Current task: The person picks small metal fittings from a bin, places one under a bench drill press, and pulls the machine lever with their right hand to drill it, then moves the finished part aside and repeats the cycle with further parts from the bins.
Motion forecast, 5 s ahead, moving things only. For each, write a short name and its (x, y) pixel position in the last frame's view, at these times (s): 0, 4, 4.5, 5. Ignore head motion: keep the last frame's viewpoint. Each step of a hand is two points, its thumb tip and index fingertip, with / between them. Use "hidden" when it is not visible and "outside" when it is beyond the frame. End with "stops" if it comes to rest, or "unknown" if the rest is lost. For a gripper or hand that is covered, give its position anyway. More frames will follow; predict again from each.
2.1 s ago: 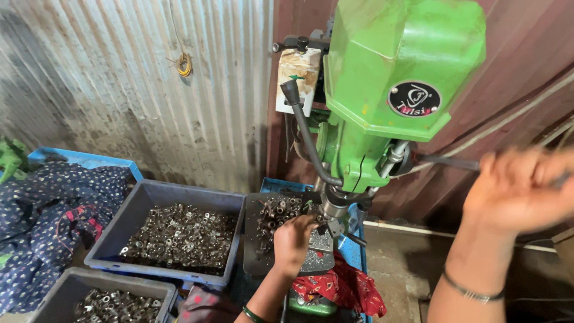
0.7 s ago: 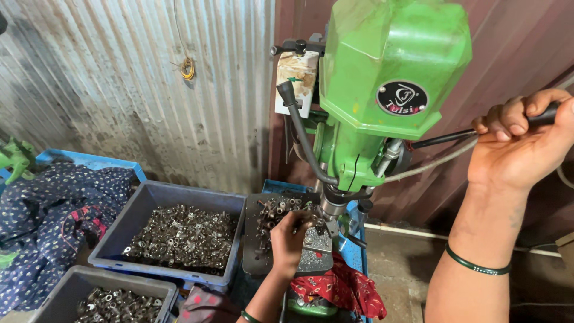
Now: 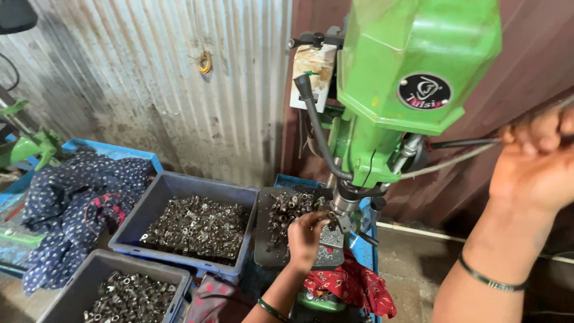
black drill press feed lever: (504, 140) (501, 127) (512, 125) (514, 128)
left hand: (326, 222)/(325, 213) (279, 216)/(281, 205) (325, 217)/(323, 210) (332, 222)/(329, 214)
right hand: outside/(554, 155) (554, 106)/(552, 130) outside outside/(567, 143)

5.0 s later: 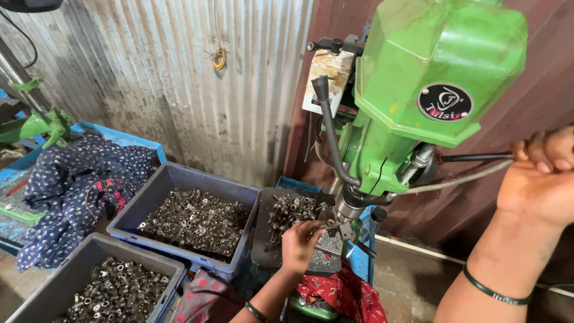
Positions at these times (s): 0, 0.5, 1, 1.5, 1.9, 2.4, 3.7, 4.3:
black drill press feed lever: (511, 156) (490, 215) (515, 133) (514, 133) (516, 133) (493, 217) (523, 147) (528, 149)
left hand: (323, 232)/(321, 223) (308, 211)/(299, 194) (322, 212)/(318, 216) (326, 224)/(325, 217) (331, 227)/(330, 219) (328, 223)/(329, 216) (281, 213)/(274, 207) (329, 233)/(320, 213)
right hand: outside/(562, 177) (561, 263)/(520, 265) outside/(571, 129) outside/(570, 126) outside/(566, 139) (571, 272)/(524, 269) outside outside

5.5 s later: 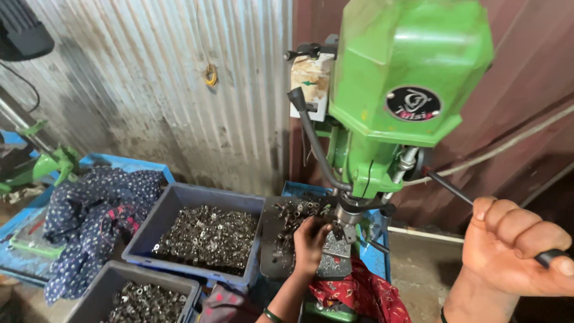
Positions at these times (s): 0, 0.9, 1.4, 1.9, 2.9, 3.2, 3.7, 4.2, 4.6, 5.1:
black drill press feed lever: (484, 212) (477, 162) (473, 138) (485, 201) (505, 129) (520, 137) (519, 141) (518, 139) (521, 147) (492, 209)
left hand: (330, 226)/(326, 225) (326, 233)/(322, 227) (331, 230)/(328, 226) (328, 229)/(327, 217) (286, 231)/(280, 218) (302, 232)/(299, 223) (318, 230)/(310, 221) (333, 239)/(326, 232) (332, 237)/(326, 227) (330, 238)/(328, 220)

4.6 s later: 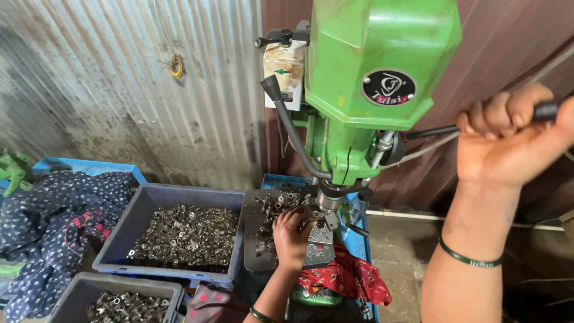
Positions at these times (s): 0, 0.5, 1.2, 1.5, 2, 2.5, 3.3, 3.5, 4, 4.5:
black drill press feed lever: (475, 127) (454, 184) (477, 105) (478, 109) (473, 159) (460, 184) (481, 110) (483, 110) (480, 110) (480, 125)
left hand: (314, 223)/(308, 214) (311, 223)/(309, 206) (304, 217)/(302, 221) (311, 221)/(306, 216) (314, 217)/(313, 211) (313, 215)/(312, 208) (266, 190)/(261, 188) (271, 195)/(269, 190) (317, 222)/(310, 214) (317, 219)/(310, 215)
right hand: outside/(519, 135) (532, 222)/(483, 220) outside/(520, 107) outside/(520, 116) outside/(514, 185) (538, 220)/(489, 219) (563, 82)/(522, 116) outside/(524, 119) (566, 79)/(527, 111) (573, 103)/(533, 128)

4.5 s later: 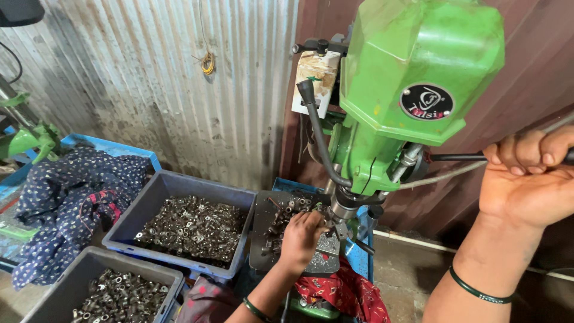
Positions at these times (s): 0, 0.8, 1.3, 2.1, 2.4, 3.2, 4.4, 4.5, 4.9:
black drill press feed lever: (500, 157) (475, 212) (502, 127) (500, 182) (479, 213) (500, 138) (506, 138) (506, 138) (480, 214)
left hand: (324, 228)/(318, 224) (312, 215)/(298, 197) (319, 217)/(313, 229) (322, 229)/(323, 220) (323, 226)/(322, 218) (266, 215)/(260, 199) (327, 236)/(320, 232) (328, 233)/(321, 228) (325, 224)/(313, 209)
right hand: outside/(554, 166) (557, 263)/(503, 253) outside/(548, 130) outside/(541, 210) (562, 263)/(505, 255) (561, 110)/(552, 142) outside/(558, 138) outside/(560, 142) (569, 269)/(507, 257)

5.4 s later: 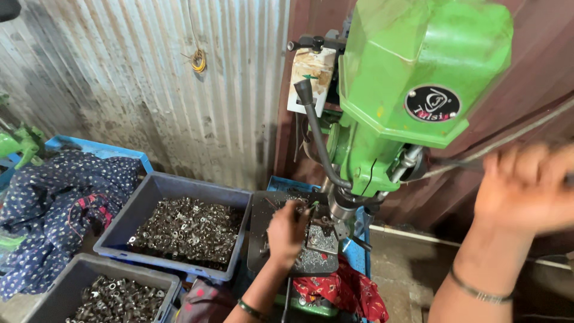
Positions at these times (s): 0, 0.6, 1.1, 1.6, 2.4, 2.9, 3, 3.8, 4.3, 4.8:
black drill press feed lever: (498, 169) (511, 143) (492, 216) (485, 212) (499, 148) (514, 151) (518, 151) (490, 217) (515, 143) (507, 182)
left hand: (306, 214)/(300, 210) (324, 231)/(322, 224) (324, 228)/(323, 220) (324, 226)/(322, 218) (267, 259)/(260, 246) (323, 240)/(318, 227) (330, 236)/(326, 223) (331, 231)/(324, 220) (319, 224)/(313, 225) (324, 229)/(323, 222)
right hand: outside/(541, 187) outside/(554, 153) outside/(525, 239) outside/(514, 250) (552, 133)/(548, 164) outside/(569, 159) outside/(572, 158) outside/(515, 254) outside/(564, 152) outside/(548, 217)

